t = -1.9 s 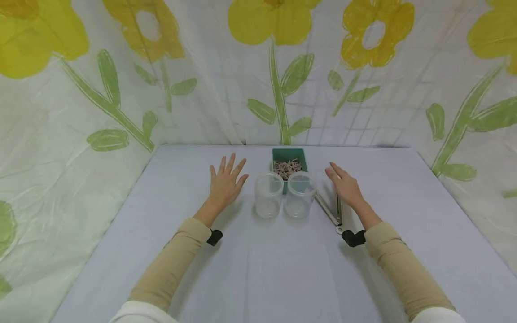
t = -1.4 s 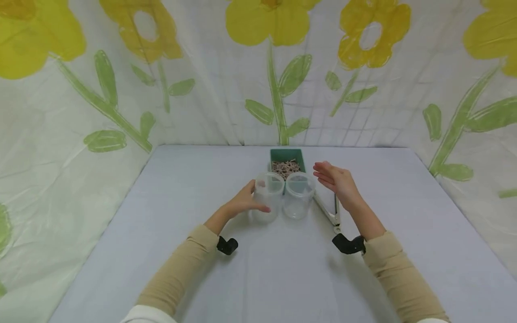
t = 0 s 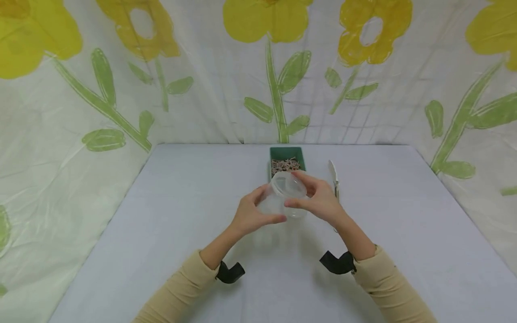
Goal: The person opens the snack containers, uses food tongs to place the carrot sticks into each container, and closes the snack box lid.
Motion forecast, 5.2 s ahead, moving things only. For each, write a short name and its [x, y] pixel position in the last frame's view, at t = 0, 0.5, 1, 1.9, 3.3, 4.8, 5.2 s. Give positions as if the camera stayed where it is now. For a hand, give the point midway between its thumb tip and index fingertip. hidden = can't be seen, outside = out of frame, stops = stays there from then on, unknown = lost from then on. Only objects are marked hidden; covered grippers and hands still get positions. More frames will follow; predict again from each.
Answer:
clear plastic jar: [277, 199] [278, 240] [275, 233] [264, 197] stops
clear plastic jar: [297, 193] [297, 193] [297, 193] [297, 193] [297, 193] [280, 219] [264, 240]
round clear plastic lid: [288, 188] [287, 215] [299, 192] [290, 209] [264, 240] stops
round clear plastic lid: [299, 182] [299, 182] [299, 182] [299, 182] [299, 182] [296, 202] [281, 217]
left hand: [277, 201] [274, 235] [274, 229] [260, 198] [259, 197] [248, 215] [265, 231]
right hand: [285, 185] [285, 214] [293, 194] [281, 208] [263, 237] [292, 201] [281, 216]

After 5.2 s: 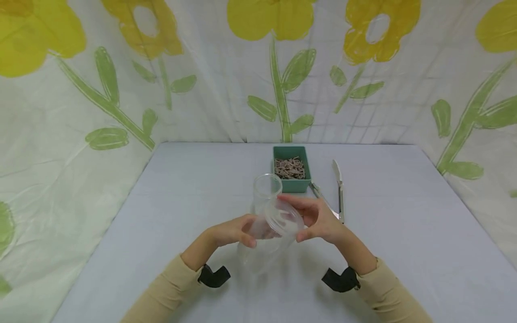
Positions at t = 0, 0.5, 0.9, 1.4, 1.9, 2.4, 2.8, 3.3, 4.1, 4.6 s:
clear plastic jar: [267, 240] [265, 222] [266, 234] [266, 225] [267, 219] [267, 224] [271, 236] [285, 242] [306, 197] [304, 196]
round clear plastic lid: [284, 218] [280, 211] [283, 221] [281, 209] [281, 209] [284, 215] [288, 226] [314, 203] [341, 209] [325, 225]
left hand: [268, 232] [263, 221] [267, 236] [265, 226] [262, 220] [263, 227] [270, 241] [284, 242] [301, 196] [292, 211]
right hand: [285, 217] [278, 206] [275, 216] [283, 198] [278, 205] [280, 211] [285, 224] [312, 204] [335, 207] [316, 224]

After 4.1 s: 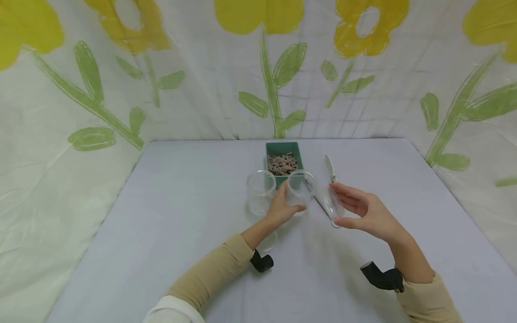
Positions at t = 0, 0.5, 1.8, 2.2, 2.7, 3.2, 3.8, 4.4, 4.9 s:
clear plastic jar: [261, 193] [261, 193] [261, 193] [261, 194] [254, 192] [246, 186] [248, 186] [253, 184] [253, 183]
round clear plastic lid: [335, 205] [320, 221] [300, 235] stops
white-tipped metal food tongs: [326, 194] [326, 194] [326, 194] [328, 195] [331, 185] [340, 171] [335, 158] [311, 147] [308, 152]
left hand: [295, 193] [286, 208] [244, 212] [250, 196] [252, 193] [243, 191] [242, 188] [246, 186] [246, 186]
right hand: [330, 203] [310, 220] [325, 197] [323, 196] [331, 194] [341, 178] [334, 160] [304, 151] [300, 158]

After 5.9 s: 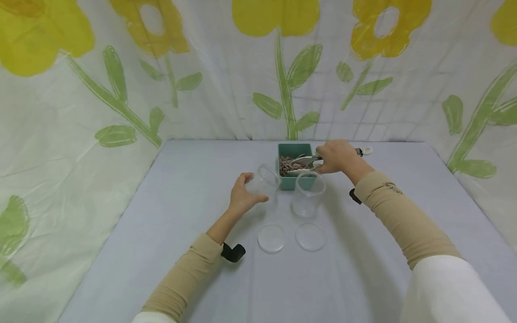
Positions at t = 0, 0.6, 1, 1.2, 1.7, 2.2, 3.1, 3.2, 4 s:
clear plastic jar: [263, 183] [262, 182] [261, 182] [260, 180] [268, 169] [274, 162] [272, 162] [272, 162] [277, 167]
white-tipped metal food tongs: [323, 162] [326, 161] [328, 158] [332, 157] [337, 152] [335, 147] [326, 148] [323, 148] [302, 157]
bunch of pinkish snack sticks: [292, 166] [292, 164] [292, 162] [293, 159] [301, 147] [297, 143] [286, 152] [285, 154] [271, 169]
right hand: [317, 166] [320, 165] [325, 164] [329, 162] [335, 156] [337, 152] [325, 150] [323, 150] [296, 165]

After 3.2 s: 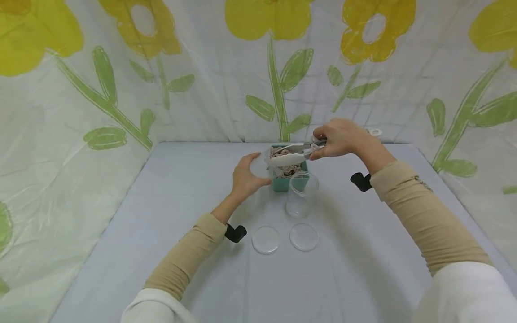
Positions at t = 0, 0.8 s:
white-tipped metal food tongs: [316, 149] [296, 158]
bunch of pinkish snack sticks: [279, 155] [265, 170]
right hand: [316, 151] [290, 166]

